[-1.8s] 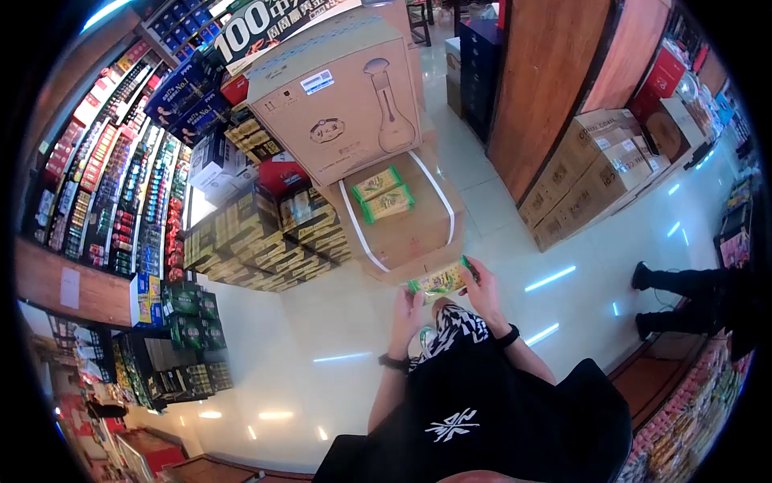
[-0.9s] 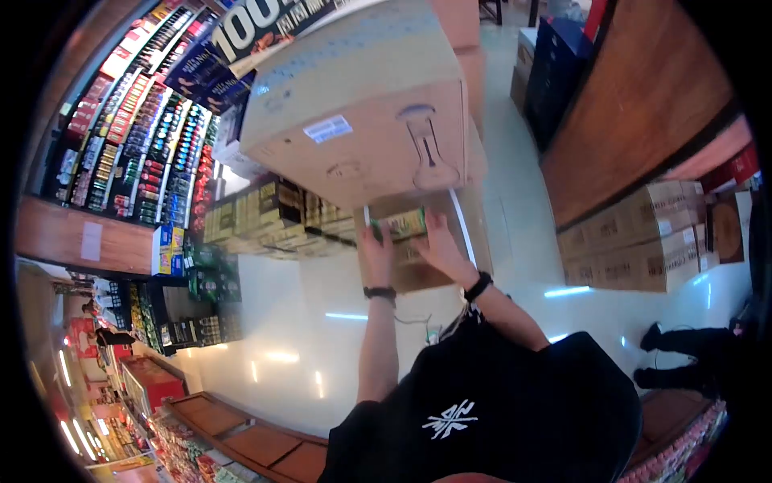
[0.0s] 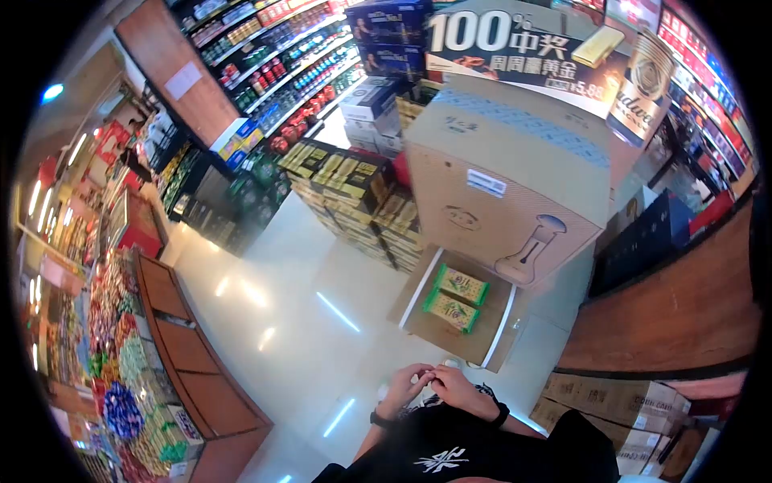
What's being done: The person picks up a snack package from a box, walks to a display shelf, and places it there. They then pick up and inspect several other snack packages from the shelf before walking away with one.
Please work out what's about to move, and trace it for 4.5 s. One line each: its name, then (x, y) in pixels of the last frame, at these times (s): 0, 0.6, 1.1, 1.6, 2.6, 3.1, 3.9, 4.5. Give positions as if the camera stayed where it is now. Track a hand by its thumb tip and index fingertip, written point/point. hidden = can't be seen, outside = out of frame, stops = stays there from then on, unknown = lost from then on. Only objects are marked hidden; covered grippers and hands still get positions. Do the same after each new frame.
left hand: (432, 375)/(431, 369) (365, 421)/(370, 412) (317, 458)/(309, 445) (290, 464)/(284, 457) (229, 434)/(227, 427) (217, 429)/(216, 424) (181, 441)/(184, 445) (179, 442)/(185, 443)
right hand: (429, 382)/(425, 376) (362, 437)/(367, 423) (309, 471)/(310, 457) (293, 476)/(290, 465) (226, 442)/(226, 435) (212, 435)/(213, 432) (174, 428)/(170, 423) (172, 430)/(168, 422)

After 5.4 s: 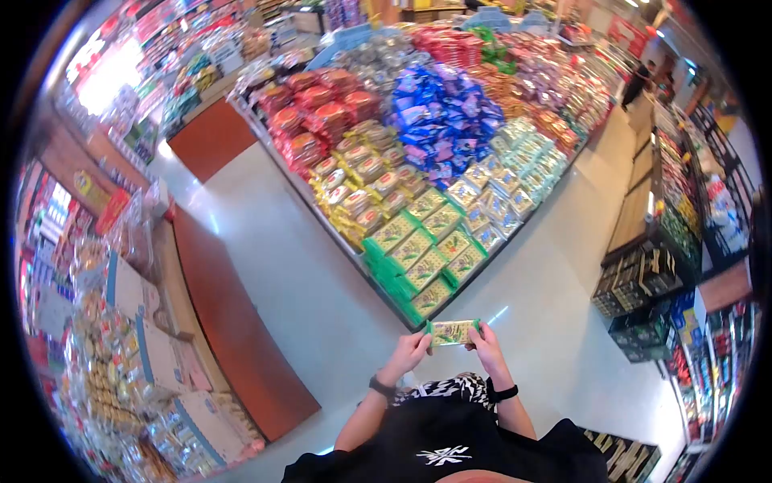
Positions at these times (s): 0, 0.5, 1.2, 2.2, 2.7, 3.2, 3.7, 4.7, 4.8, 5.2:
green and yellow cracker pack: (452, 332) (511, 406) outside outside outside outside outside outside stops
left hand: (428, 338)/(428, 344) (498, 402)/(490, 402) outside outside outside outside outside outside outside outside
right hand: (470, 327)/(467, 325) (521, 412)/(519, 411) outside outside outside outside outside outside unknown

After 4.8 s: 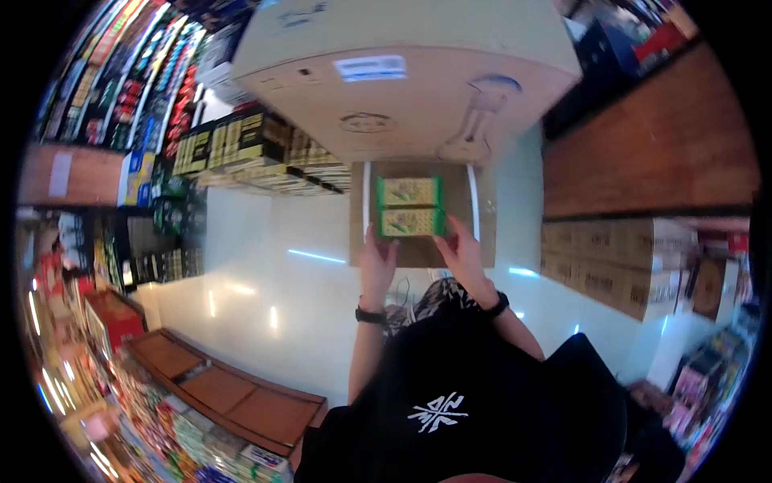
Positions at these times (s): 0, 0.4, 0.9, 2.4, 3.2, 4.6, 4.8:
left hand: (395, 242)/(374, 223) (402, 299)/(398, 286) (385, 358)/(379, 350) (344, 464)/(338, 462) (292, 432)/(293, 429) (279, 482)/(278, 482) outside
right hand: (439, 238)/(449, 218) (410, 299)/(405, 295) (390, 358)/(381, 352) (349, 472)/(341, 469) (290, 442)/(289, 439) (276, 480)/(274, 479) outside/(254, 482)

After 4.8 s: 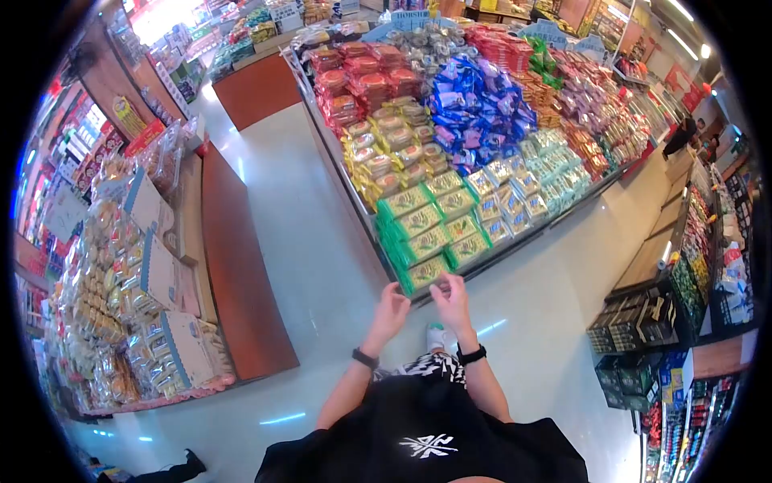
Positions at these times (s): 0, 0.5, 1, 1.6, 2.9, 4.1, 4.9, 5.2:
green and yellow cracker pack: (427, 273) (424, 266) (435, 265) (416, 292) (470, 477) outside outside outside
left hand: (407, 302)/(398, 284) (408, 260)/(409, 268) (422, 269)/(413, 266) (391, 289)/(396, 289) (479, 471)/(479, 472) outside outside outside
right hand: (432, 288)/(442, 273) (438, 240)/(456, 227) (439, 240)/(449, 228) (427, 286)/(427, 288) outside outside outside outside

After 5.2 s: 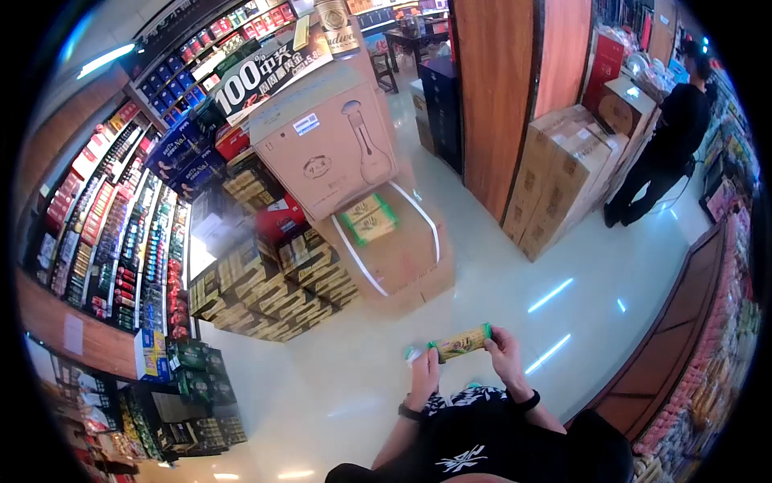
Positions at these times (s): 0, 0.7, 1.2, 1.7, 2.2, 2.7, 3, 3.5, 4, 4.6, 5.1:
green and yellow cracker pack: (461, 344) (391, 276) (379, 232) (363, 206) (361, 207) (359, 208) (359, 208) (359, 208) (359, 208) (359, 208) hidden
left hand: (434, 349)/(438, 356) (371, 281)/(377, 289) (366, 235)/(354, 232) (355, 207)/(344, 205) (349, 208)/(332, 201) (370, 217)/(362, 215) (396, 226)/(394, 227) (406, 278)/(401, 275) (435, 403)/(425, 404) (460, 471)/(453, 476) outside
right hand: (487, 340)/(484, 327) (411, 271)/(412, 261) (399, 223)/(403, 211) (382, 199)/(382, 188) (378, 196)/(378, 190) (393, 212)/(393, 217) (399, 218)/(396, 225) (411, 271)/(406, 279) (436, 396)/(433, 403) (458, 464)/(458, 468) outside

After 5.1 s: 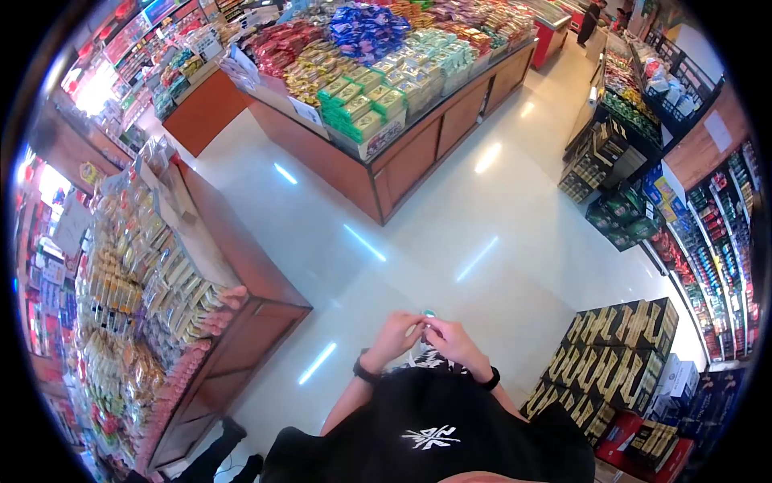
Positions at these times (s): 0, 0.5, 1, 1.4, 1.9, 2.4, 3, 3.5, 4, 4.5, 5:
green and yellow cracker pack: (356, 106) (356, 106) (356, 106) (356, 106) (356, 106) (356, 106) (358, 107) (358, 119) (369, 132) (426, 162) (472, 297)
left hand: (423, 327)/(425, 320) (461, 279)/(462, 273) (427, 233)/(428, 229) (380, 190)/(382, 186) (358, 157)/(358, 153) (353, 118)/(342, 119) (350, 111)/(350, 120) (348, 125)/(350, 131) (354, 136)/(352, 139) (408, 158)/(409, 163) (465, 271)/(469, 279)
right hand: (429, 330)/(422, 323) (466, 283)/(458, 280) (432, 235)/(425, 233) (387, 193)/(378, 190) (381, 141)/(379, 142) (369, 106)/(370, 96) (362, 104)/(369, 102) (366, 112)/(370, 110) (383, 132)/(388, 129) (435, 170)/(444, 172) (477, 325)/(475, 328)

